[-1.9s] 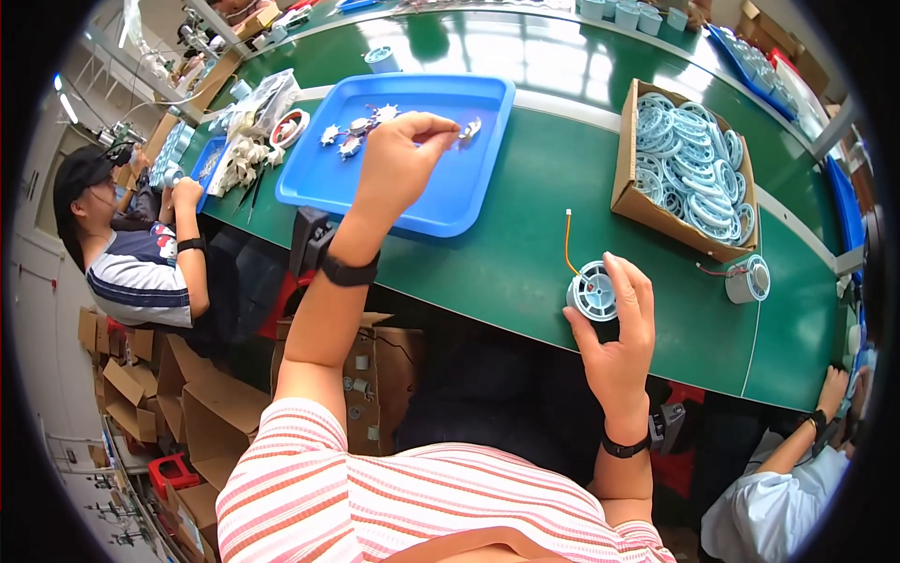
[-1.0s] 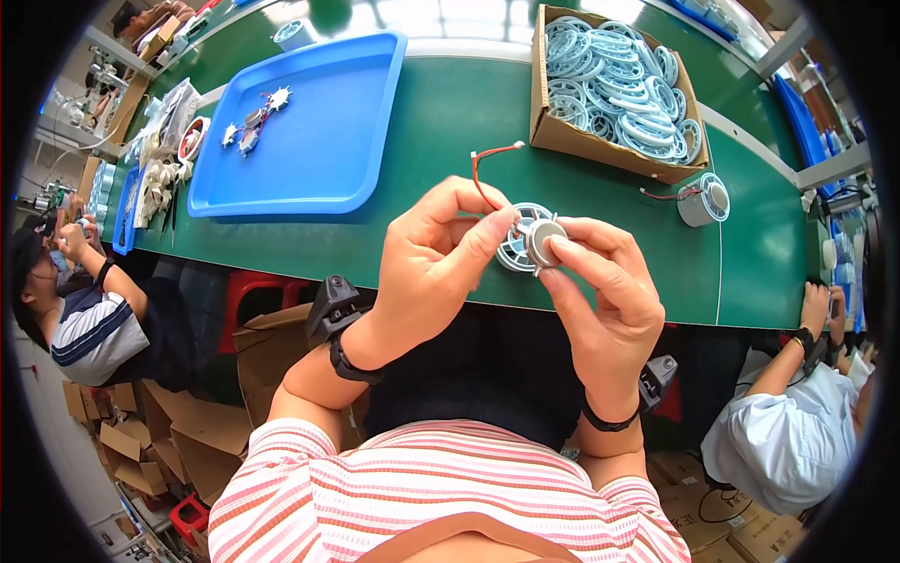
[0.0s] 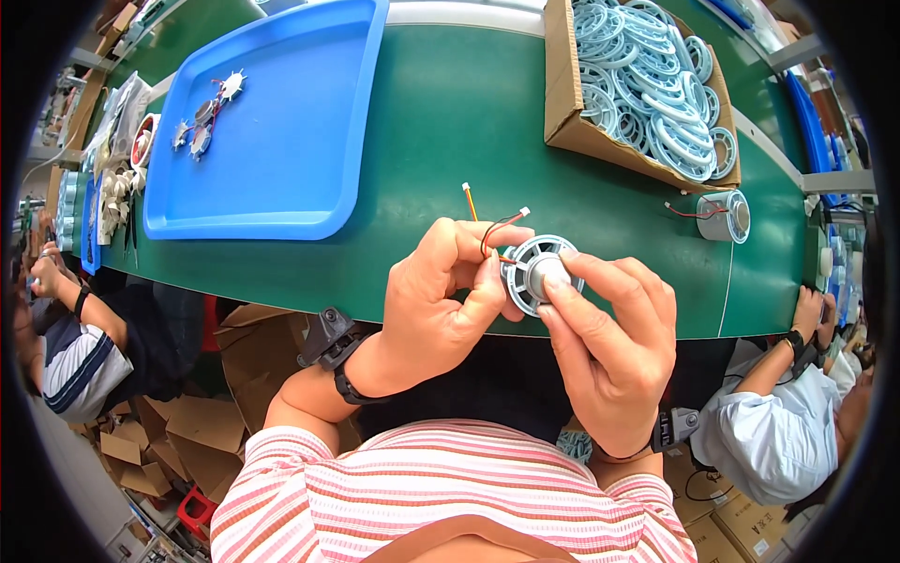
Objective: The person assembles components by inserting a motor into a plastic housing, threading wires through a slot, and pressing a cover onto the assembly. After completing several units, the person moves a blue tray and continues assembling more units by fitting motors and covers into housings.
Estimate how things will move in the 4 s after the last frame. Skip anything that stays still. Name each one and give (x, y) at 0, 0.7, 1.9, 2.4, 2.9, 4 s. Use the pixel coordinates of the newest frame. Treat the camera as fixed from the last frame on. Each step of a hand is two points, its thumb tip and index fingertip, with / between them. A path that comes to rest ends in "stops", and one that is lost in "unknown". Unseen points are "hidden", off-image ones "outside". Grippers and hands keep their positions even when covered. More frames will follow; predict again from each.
light blue cylindrical housing: (541, 274) (544, 278) (673, 236) stops
round metal motor with wires: (548, 277) (544, 293) (690, 240) stops
bunch of wired motors: (207, 115) (207, 115) (267, 90) (434, 8) (493, 91) (493, 91)
light blue cylindrical housing: (226, 16) (226, 16) (226, 16) (226, 16) (226, 16) outside
left hand: (496, 260)/(486, 255) (496, 270)/(495, 259) (297, 93)/(270, 78) (453, 0)/(433, 11) (384, 58)/(374, 24) outside
right hand: (561, 312)/(555, 284) (522, 311)/(544, 297) (614, 276)/(615, 267) (604, 273)/(610, 266) (610, 286)/(615, 278) (609, 274)/(613, 270)

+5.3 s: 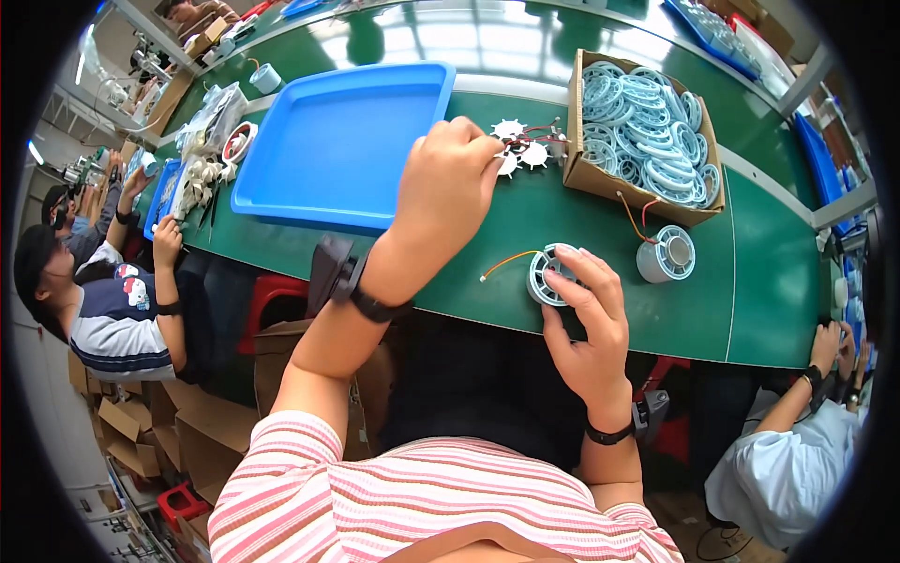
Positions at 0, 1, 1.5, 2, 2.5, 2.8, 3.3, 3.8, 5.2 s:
light blue cylindrical housing: (553, 277) (557, 291) (553, 280) (559, 280) (562, 282) (562, 285) (558, 275) (661, 265) (727, 274)
round metal motor with wires: (505, 162) (536, 249) (574, 280) (573, 279) (569, 290) (567, 293) (563, 277) (673, 263) (731, 282)
left hand: (502, 171)/(500, 157) (498, 218)/(515, 207) (531, 258)/(541, 248) (535, 258)/(526, 257) (539, 315)/(546, 255) (537, 331)/(557, 259) (535, 327)/(548, 249) (355, 241)/(333, 198) (399, 243)/(392, 209)
right hand: (549, 305)/(547, 275) (546, 309)/(576, 281) (571, 306)/(584, 274) (572, 306)/(578, 272) (576, 322)/(574, 283) (563, 328)/(568, 295) (539, 316)/(553, 276) (649, 282)/(675, 253) unknown

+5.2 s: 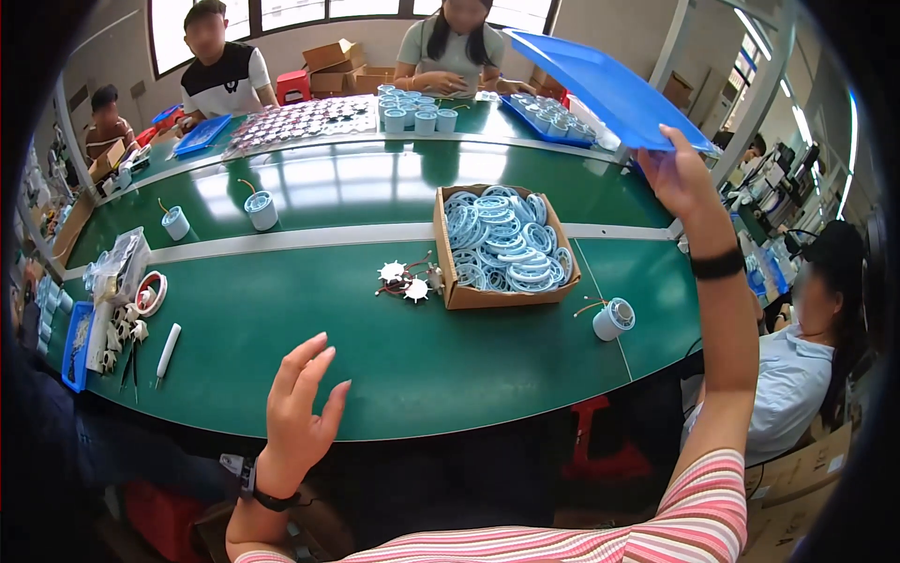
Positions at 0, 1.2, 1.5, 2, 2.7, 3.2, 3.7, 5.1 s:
shallow blue plastic tray: (607, 91) (491, 58) (524, 58) stops
blue tray of housings: (548, 118) (548, 118) (548, 132) (547, 148) (546, 145) (491, 147) (288, 290) (277, 313)
light blue housing with motor: hidden hidden hidden hidden hidden hidden (347, 300) (289, 343)
light blue housing with motor: hidden hidden hidden hidden hidden (570, 189) (443, 292) (341, 352)
light blue housing with motor: hidden hidden hidden hidden hidden hidden (384, 236) (315, 315)
light blue housing with motor: hidden hidden hidden hidden hidden hidden (406, 190) (336, 279)
left hand: (340, 384)/(330, 354) (303, 410)/(301, 403) (293, 415)/(293, 409) (299, 392)/(298, 386) (303, 394)/(302, 391) (310, 337)/(283, 300) (150, 341)/(166, 312) (278, 377)/(259, 333)
right hand: (658, 122)/(645, 120) (562, 104)/(544, 118) (567, 149)/(566, 152) (578, 171)/(578, 166) (581, 177)/(582, 165) (585, 166)/(569, 153) (420, 204)/(398, 199) (448, 355)/(416, 342)

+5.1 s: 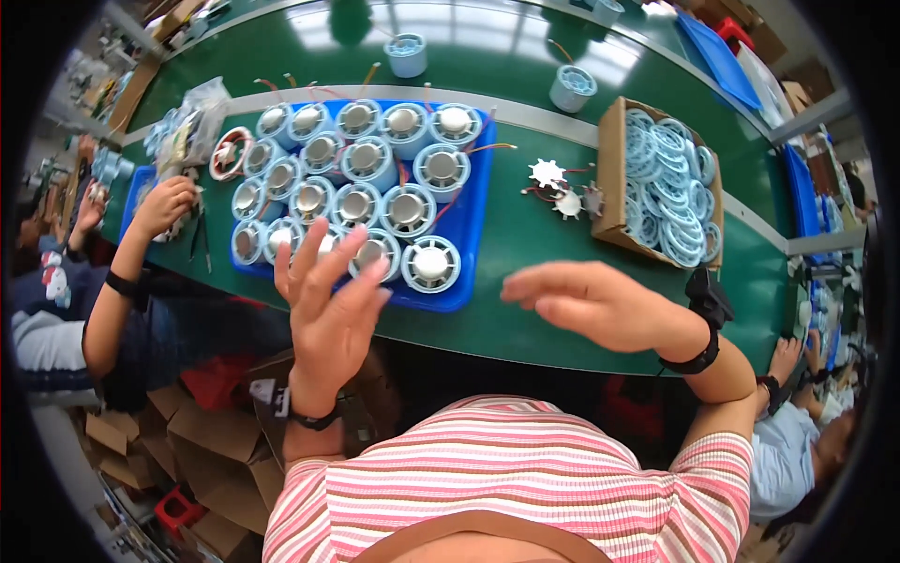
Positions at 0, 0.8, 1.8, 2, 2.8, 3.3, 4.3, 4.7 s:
light blue housing with motor: (373, 255) (486, 270) (556, 286) (570, 296) (603, 321) (602, 325) (709, 296) (731, 292)
light blue ring cover: hidden hidden (718, 206) (622, 297) (602, 321) (602, 325) (717, 295) (735, 292)
left hand: (354, 286)/(339, 247) (468, 299)/(495, 245) (539, 315)/(566, 256) (545, 317)/(584, 268) (592, 345)/(600, 293) (592, 347)/(605, 299) (410, 301)/(447, 246) (422, 286)/(452, 232)
right hand: (540, 300)/(511, 268) (659, 148)/(655, 118) (709, 235)/(716, 211) (632, 322)/(632, 307) (597, 350)/(627, 288) (599, 354)/(618, 294) (696, 304)/(719, 269) (649, 200)/(657, 175)

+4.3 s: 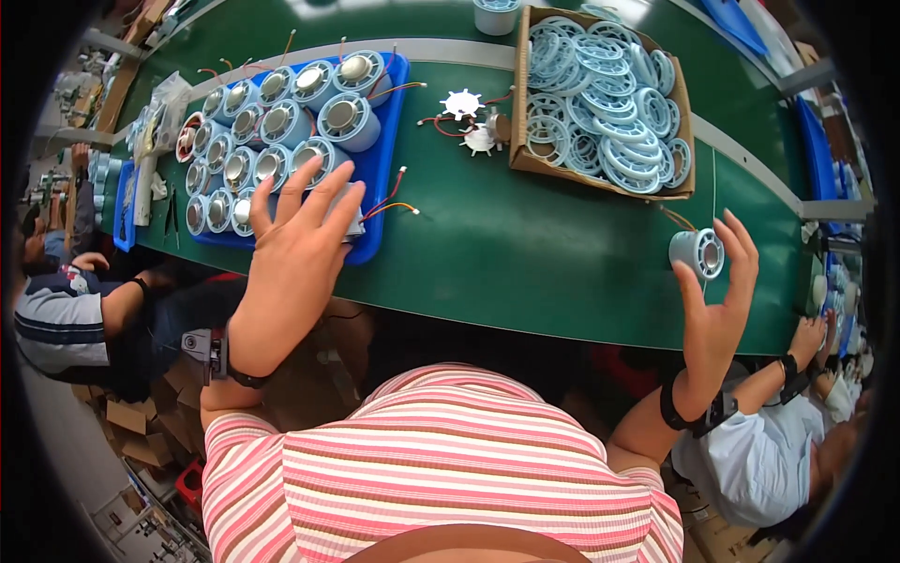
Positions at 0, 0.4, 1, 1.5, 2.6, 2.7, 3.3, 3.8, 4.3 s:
light blue housing with motor: (697, 253) (726, 251) (726, 251) (726, 251) hidden hidden hidden hidden hidden
light blue housing with motor: (345, 218) (348, 207) (506, 255) (502, 245) (540, 267) (539, 266) (536, 265) (604, 269) (744, 253)
light blue ring cover: (709, 253) (732, 252) (732, 252) (732, 252) hidden hidden hidden hidden hidden
light blue ring cover: hidden hidden (622, 107) (588, 256) (540, 267) (539, 266) (536, 266) (608, 271) (747, 254)
left hand: (337, 247)/(363, 189) (348, 232)/(364, 173) (500, 257)/(498, 217) (478, 271)/(516, 215) (530, 300)/(547, 230) (531, 300)/(547, 231) (523, 268)/(537, 232) (529, 252)/(545, 203) (544, 173)/(533, 161)
right hand: (680, 262)/(708, 219) (613, 130)/(619, 99) (632, 91)/(624, 78) (602, 260)/(610, 234) (526, 296)/(555, 227) (525, 295)/(555, 226) (522, 294)/(555, 246) (596, 287)/(633, 246) (675, 157)/(680, 151)

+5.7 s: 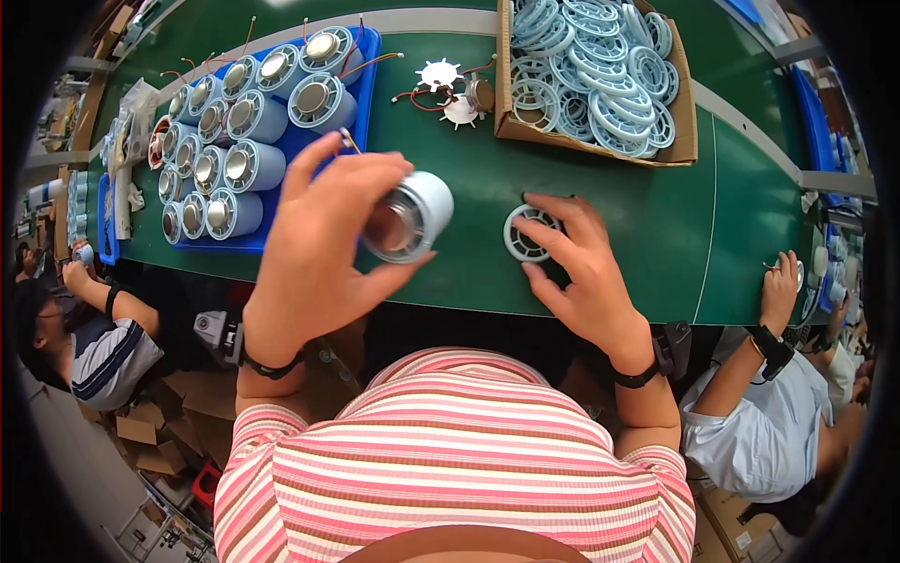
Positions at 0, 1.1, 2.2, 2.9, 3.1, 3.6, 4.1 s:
light blue housing with motor: (408, 217) (526, 256) (585, 250) (742, 211) hidden hidden hidden
light blue housing with motor: (321, 103) (321, 103) (321, 103) (326, 146) (449, 221) (467, 236) (482, 238)
light blue ring cover: (532, 234) (525, 256) (590, 251) (747, 211) hidden hidden hidden
light blue ring cover: hidden hidden hidden hidden (592, 59) (626, 130) (564, 237)
left hand: (407, 242)/(403, 173) (515, 292)/(541, 217) (448, 211)/(458, 163) (312, 185)/(336, 112) (418, 233)/(454, 159) (462, 265)/(481, 198) (484, 281)/(495, 203)
right hand: (524, 271)/(526, 217) (523, 291)/(553, 191) (584, 275)/(612, 214) (594, 78)/(595, 40) (586, 76)/(588, 38) (652, 135)/(650, 106) (558, 265)/(570, 213)

